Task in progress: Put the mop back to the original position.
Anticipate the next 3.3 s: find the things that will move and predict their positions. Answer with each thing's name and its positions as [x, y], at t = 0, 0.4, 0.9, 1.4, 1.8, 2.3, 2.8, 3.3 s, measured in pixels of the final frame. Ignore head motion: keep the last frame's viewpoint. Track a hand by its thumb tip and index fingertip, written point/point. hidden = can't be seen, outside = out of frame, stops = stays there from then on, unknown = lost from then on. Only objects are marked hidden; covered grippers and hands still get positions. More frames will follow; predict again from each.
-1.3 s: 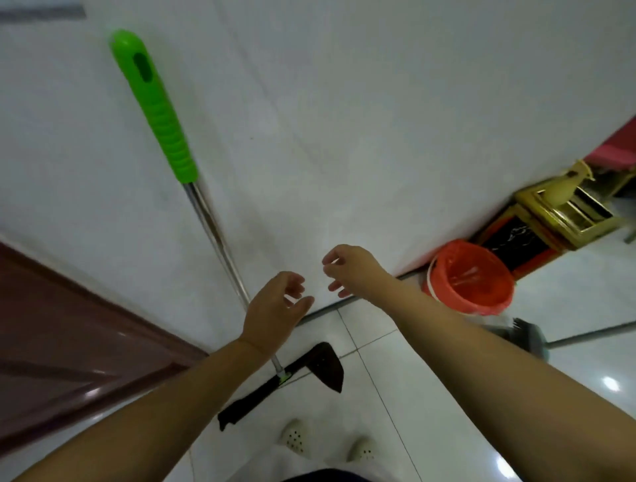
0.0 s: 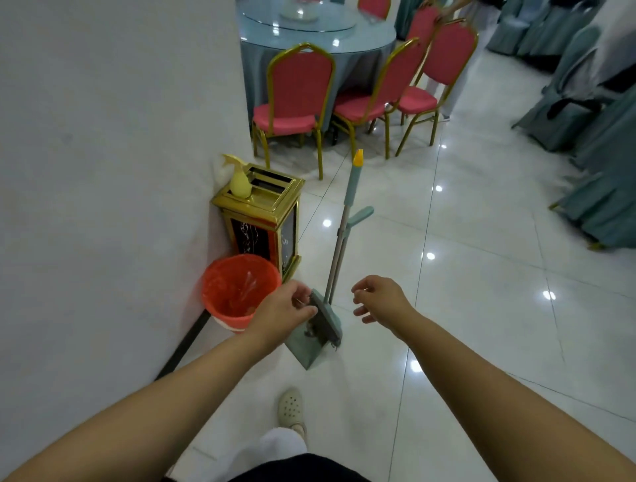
gray-green broom and dustpan set: [331, 288] [331, 288] [331, 288] [325, 297] [312, 299] [272, 327] [212, 361] [181, 349]
left hand: [315, 306]/[312, 297] [324, 222]/[319, 215] [348, 194]/[338, 181] [353, 184]/[353, 183] [332, 189]/[328, 192] [256, 237]/[253, 226] [133, 293]/[126, 283] [108, 273]/[99, 265]
right hand: [358, 293]/[352, 291] [371, 222]/[365, 222] [371, 201]/[365, 202] [362, 208]/[356, 208] [347, 213]/[342, 213] [295, 245]/[292, 245] [211, 281]/[209, 283] [173, 267]/[169, 264]

